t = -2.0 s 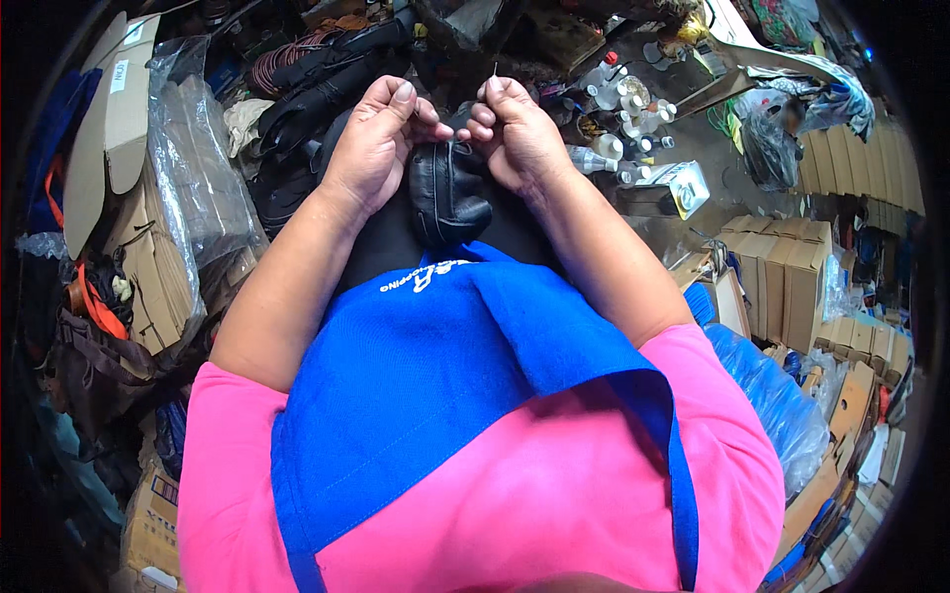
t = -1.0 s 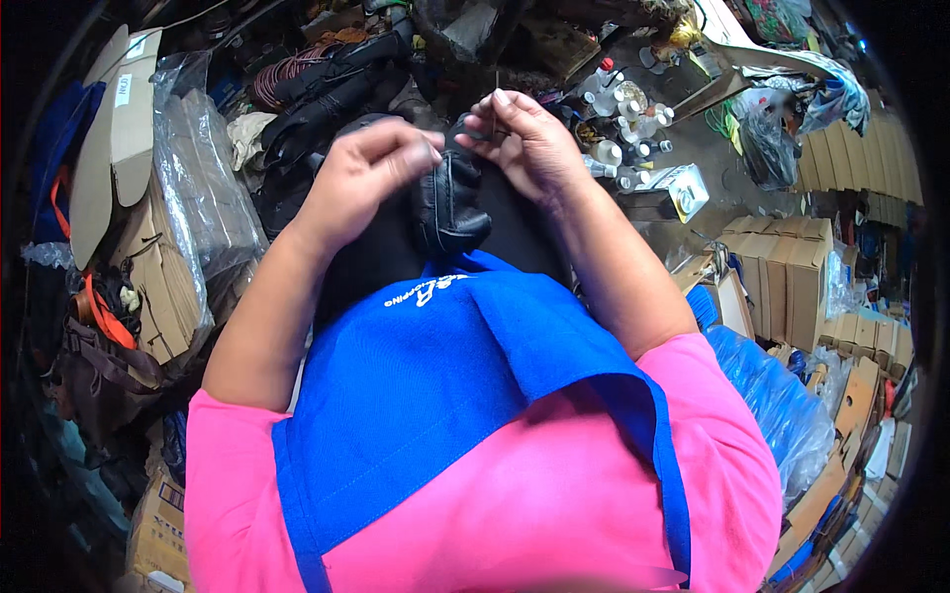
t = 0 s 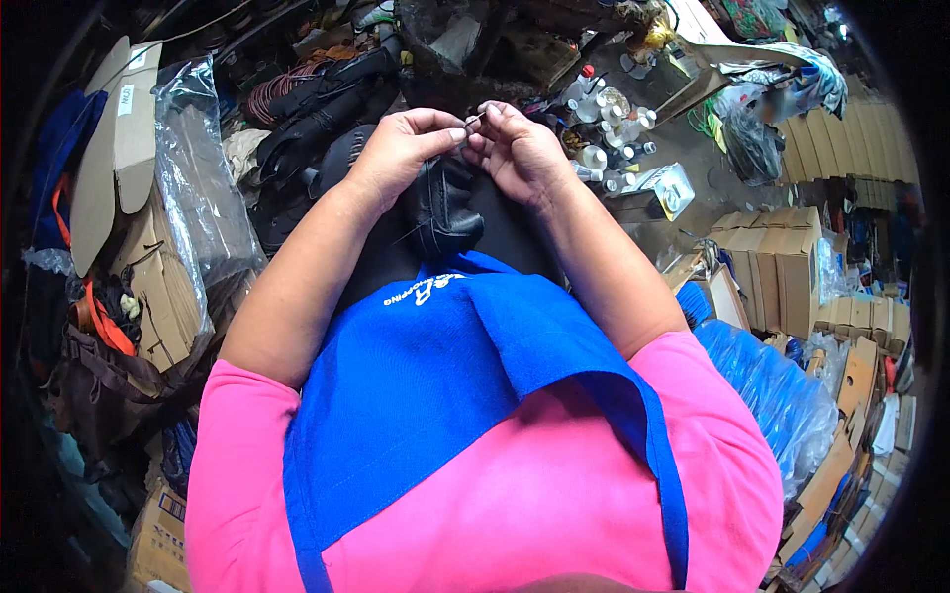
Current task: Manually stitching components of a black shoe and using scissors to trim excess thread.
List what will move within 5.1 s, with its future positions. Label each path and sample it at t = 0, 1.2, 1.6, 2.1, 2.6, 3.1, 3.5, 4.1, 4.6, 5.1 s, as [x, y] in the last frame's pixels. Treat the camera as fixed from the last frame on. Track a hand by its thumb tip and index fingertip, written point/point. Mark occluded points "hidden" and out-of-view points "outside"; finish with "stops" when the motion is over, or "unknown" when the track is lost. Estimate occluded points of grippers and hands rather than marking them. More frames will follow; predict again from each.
black leather shoe: [445, 205] [445, 205] [429, 199] [426, 191] stops
threaded sewing needle: [475, 119] [430, 121] [432, 135] [426, 145] [427, 148] [430, 137] [434, 133] [427, 145] [433, 138] [425, 141]
left hand: [461, 133]/[466, 128] [404, 133]/[409, 123] [394, 145]/[404, 134] [393, 133]/[403, 124] [395, 134]/[405, 126] [412, 111]/[417, 115] [429, 112]/[433, 114] [415, 138]/[415, 126] [417, 130]/[419, 112] [403, 150]/[391, 144]
right hand: [492, 106]/[482, 108] [457, 154]/[441, 132] [448, 178]/[440, 166] [423, 200]/[468, 174] [457, 176]/[471, 174] [462, 177]/[476, 174] [459, 180]/[472, 176] stops

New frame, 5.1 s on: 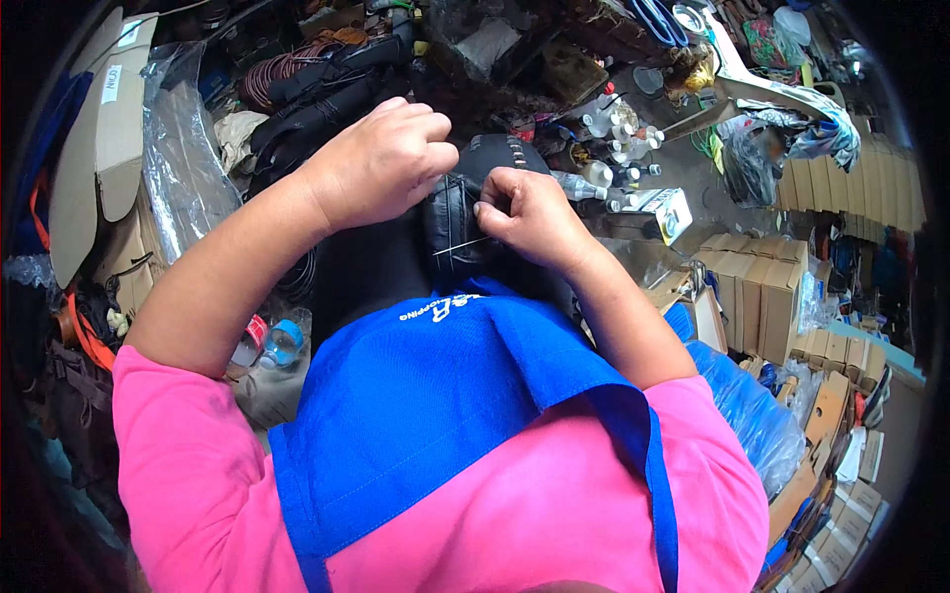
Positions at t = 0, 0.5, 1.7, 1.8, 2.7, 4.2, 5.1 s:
black leather shoe: [457, 222] [458, 224] [461, 220] [462, 221] [499, 253] [457, 231] [457, 229]
threaded sewing needle: [455, 164] [448, 169] [452, 169] [451, 173] hidden [453, 157] [432, 154]
left hand: [433, 175]/[423, 170] [435, 167]/[434, 154] [438, 160]/[437, 144] [437, 168]/[433, 152] [478, 247]/[476, 240] [462, 158]/[461, 143] [444, 147]/[434, 145]
right hand: [483, 212]/[492, 207] [484, 213]/[494, 208] [490, 216]/[500, 209] [491, 216]/[506, 211] [524, 264]/[532, 265] [469, 208]/[492, 193] [472, 209]/[483, 195]

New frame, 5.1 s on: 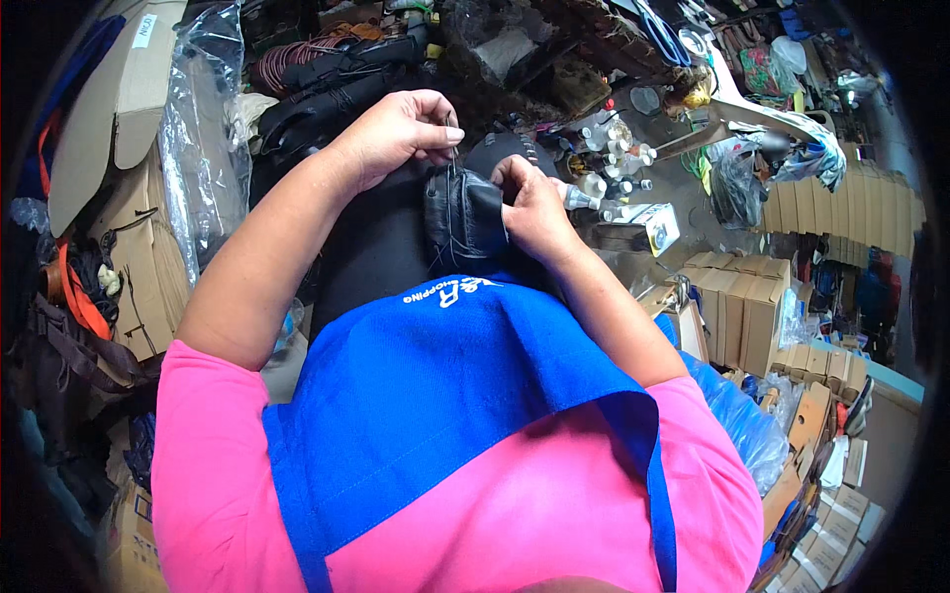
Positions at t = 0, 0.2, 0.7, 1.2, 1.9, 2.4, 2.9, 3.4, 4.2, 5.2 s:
black leather shoe: [465, 219] [464, 219] [466, 220] [471, 221] [470, 223] [466, 219] [468, 223] [473, 218] [488, 236] [476, 225]
threaded sewing needle: [451, 142] [451, 142] [448, 145] [448, 156] [463, 178] [452, 168] [464, 189] hidden hidden [525, 178]
left hand: [464, 136]/[454, 134] [462, 137]/[451, 135] [461, 140]/[448, 139] [459, 156]/[449, 156] [458, 170]/[453, 167] [435, 161]/[429, 155] [453, 189]/[445, 180] [454, 231]/[461, 169] [457, 265]/[478, 174] [416, 198]/[410, 200]
right hand: [480, 201]/[491, 188] [475, 201]/[493, 192] [477, 201]/[494, 191] [483, 201]/[505, 189] [490, 220]/[496, 193] [494, 223]/[500, 194] [494, 219]/[495, 200] [498, 222]/[501, 216] [528, 245]/[533, 236] [559, 158]/[540, 160]

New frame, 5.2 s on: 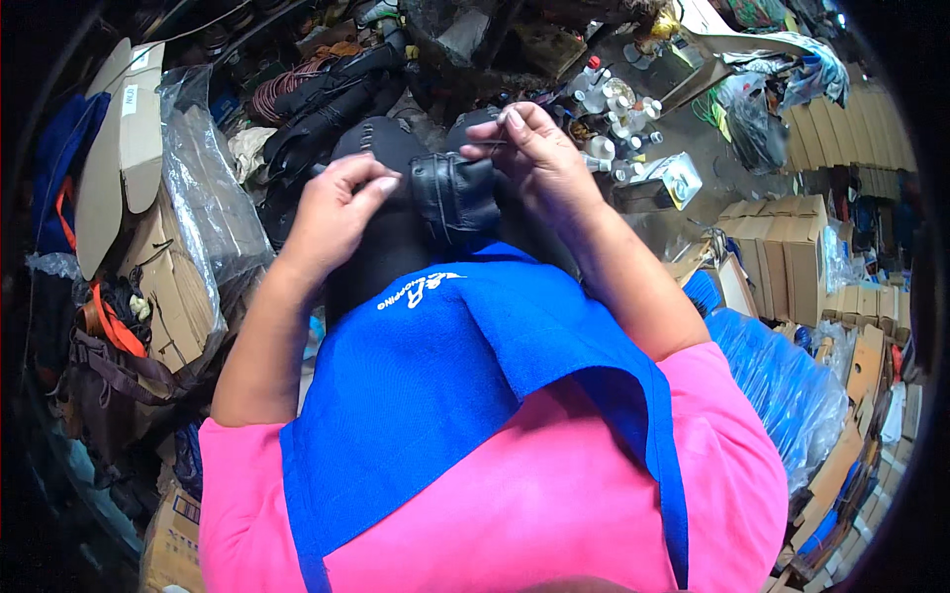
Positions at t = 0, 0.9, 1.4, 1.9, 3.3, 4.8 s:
black leather shoe: [457, 199] [462, 197] [459, 197] [459, 197] [459, 197] [438, 207]
threaded sewing needle: [488, 141] [502, 99] [488, 104] [488, 112] hidden hidden
threaded sewing needle: hidden hidden [403, 131] [453, 157] hidden [416, 175]
left hand: [392, 185]/[389, 188] [413, 202]/[408, 171] [389, 119]/[397, 121] [425, 160]/[435, 144] [431, 157]/[433, 155] [418, 180]/[411, 152]
right hand: [516, 112]/[501, 120] [507, 106]/[497, 116] [497, 112]/[491, 121] [496, 121]/[493, 129] [518, 104]/[512, 87] [462, 196]/[457, 179]

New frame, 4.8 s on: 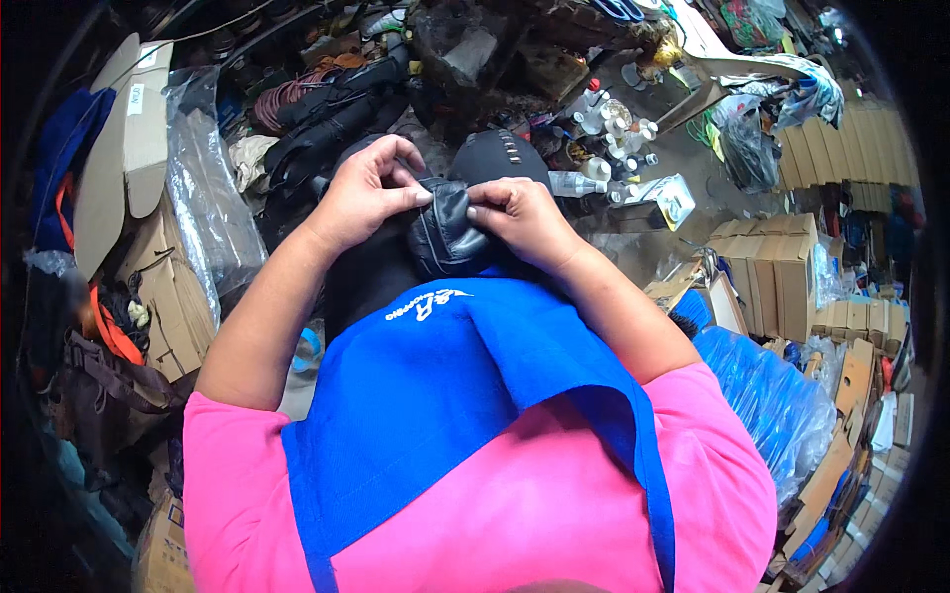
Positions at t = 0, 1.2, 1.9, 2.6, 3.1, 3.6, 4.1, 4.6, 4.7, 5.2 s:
black leather shoe: [448, 230] [462, 225] [430, 224] [420, 226] [447, 244] [476, 245] [481, 239] [466, 214] stops
blue-handled scissors: [617, 9] [617, 9] [617, 9] [617, 9] [617, 9] [617, 9] outside [666, 23] [688, 66] [576, 199]
threaded sewing needle: [426, 196] [526, 170] hidden hidden hidden hidden hidden hidden hidden hidden
left hand: [428, 201]/[423, 173] [458, 185]/[473, 197] [397, 189]/[418, 183] [392, 193]/[410, 187] [430, 214]/[442, 213] [499, 221]/[491, 207] [499, 199]/[497, 184] [482, 150]/[475, 143] [480, 145]/[471, 139] [483, 143]/[472, 135]
right hand: [470, 219]/[465, 202] [554, 168]/[545, 169] [473, 212]/[461, 174] [441, 212]/[434, 204] [494, 221]/[494, 214] [526, 207]/[524, 191] [609, 0]/[620, 0] outside/[644, 12] [666, 76]/[657, 62] [586, 248]/[580, 205]

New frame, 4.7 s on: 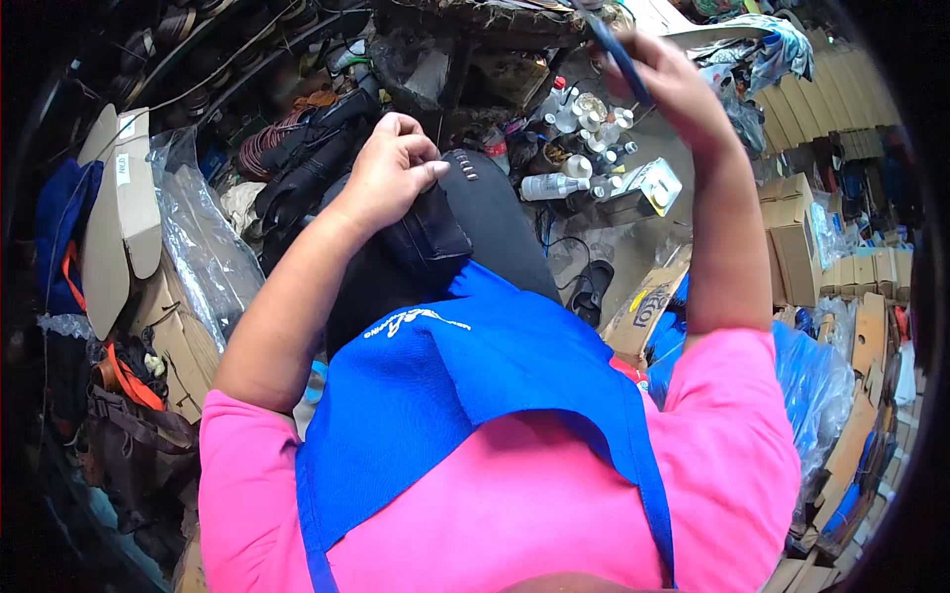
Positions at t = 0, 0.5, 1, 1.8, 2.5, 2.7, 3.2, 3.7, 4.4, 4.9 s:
black leather shoe: [429, 237] [434, 238] [433, 239] [425, 248] [425, 248] [425, 248] [425, 248] [460, 233] [474, 220] [503, 222]
blue-handled scissors: [616, 50] [538, 206] [522, 198] [541, 40] outside outside outside hidden hidden hidden
left hand: [441, 169]/[432, 164] [443, 166]/[432, 160] [450, 170]/[442, 159] [210, 160]/[200, 172] [182, 371]/[171, 375] [187, 382]/[178, 387] [163, 371]/[153, 379] [472, 240]/[466, 216] [421, 146]/[402, 93] [451, 125]/[436, 106]
right hand: [604, 64]/[596, 52] [558, 251]/[550, 209] [540, 234]/[530, 193] [570, 71]/[554, 56] outside outside outside [472, 137]/[476, 132] [473, 196]/[458, 177] [512, 209]/[512, 158]

